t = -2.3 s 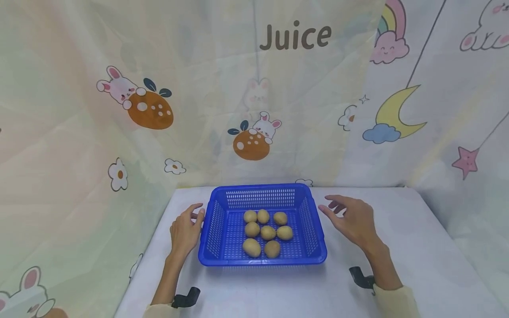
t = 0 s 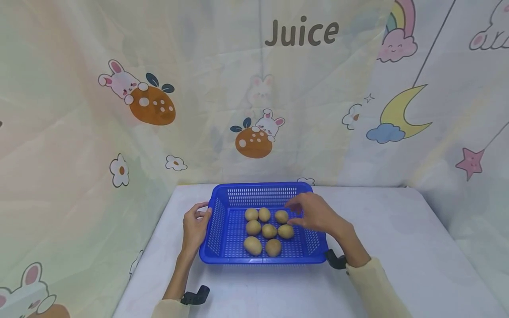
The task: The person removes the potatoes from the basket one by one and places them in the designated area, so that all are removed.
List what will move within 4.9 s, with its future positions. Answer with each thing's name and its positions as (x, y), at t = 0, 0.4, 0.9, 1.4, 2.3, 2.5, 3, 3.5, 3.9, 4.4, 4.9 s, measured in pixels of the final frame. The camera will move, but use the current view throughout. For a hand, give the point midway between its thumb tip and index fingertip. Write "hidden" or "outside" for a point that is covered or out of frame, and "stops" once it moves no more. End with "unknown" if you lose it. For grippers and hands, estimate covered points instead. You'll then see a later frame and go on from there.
right hand: (289, 217) (285, 214) (284, 214) (287, 220) (287, 227) stops

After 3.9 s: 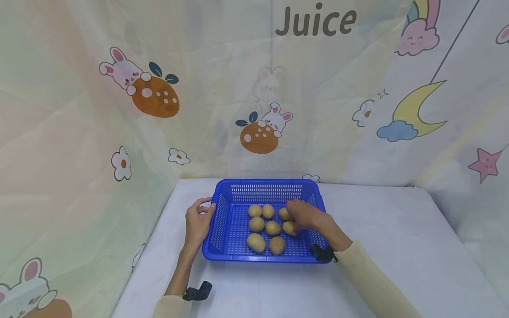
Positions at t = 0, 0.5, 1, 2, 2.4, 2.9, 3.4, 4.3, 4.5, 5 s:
pale yellow potato: (290, 228) (290, 228) (291, 229) (287, 224) (288, 219) (294, 216) (301, 212) (318, 204) (324, 202) (336, 199)
right hand: (293, 228) (291, 228) (293, 228) (292, 227) (292, 223) (297, 220) (304, 216) (322, 207) (328, 204) (340, 201)

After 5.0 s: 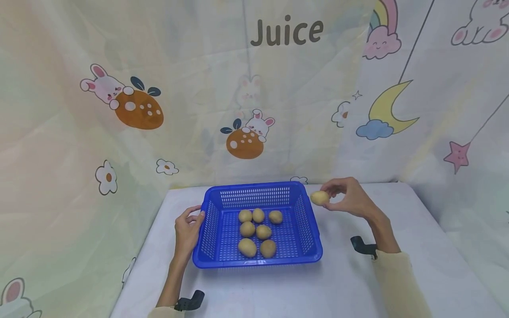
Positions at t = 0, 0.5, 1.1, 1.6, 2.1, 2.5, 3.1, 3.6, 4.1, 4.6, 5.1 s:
pale yellow potato: (320, 198) (323, 200) (325, 204) (324, 206) (323, 205) (322, 206) stops
right hand: (324, 199) (327, 201) (330, 206) (330, 208) (329, 208) stops

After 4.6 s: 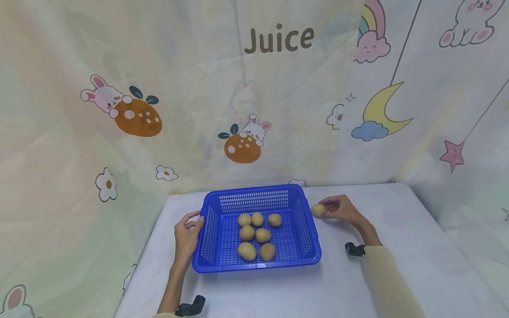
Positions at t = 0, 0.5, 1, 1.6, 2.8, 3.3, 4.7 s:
right hand: (324, 211) (324, 211) (324, 211) (331, 200) (279, 180) (267, 190) (276, 221)

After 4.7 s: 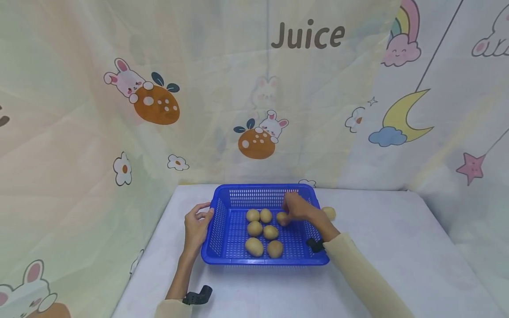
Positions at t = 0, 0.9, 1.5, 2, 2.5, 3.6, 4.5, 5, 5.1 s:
round tan potato: (283, 218) (284, 218) (282, 218) (281, 212) (293, 200) (319, 197) (334, 200) (339, 201) (339, 201)
right hand: (286, 219) (286, 223) (284, 221) (283, 216) (294, 203) (322, 199) (337, 201) (341, 203) (342, 203)

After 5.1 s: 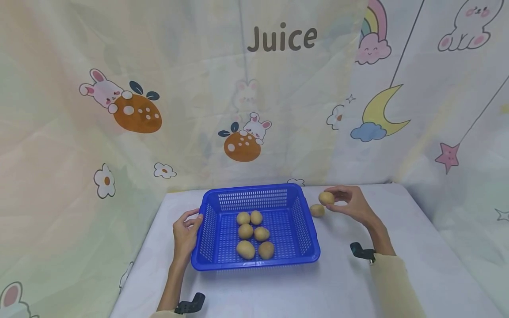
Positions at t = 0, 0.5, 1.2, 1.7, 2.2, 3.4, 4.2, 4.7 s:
round tan potato: (326, 198) (329, 201) (333, 204) (335, 205) (335, 206) (333, 209) stops
right hand: (328, 200) (331, 202) (335, 205) (338, 207) (338, 207) (337, 210) stops

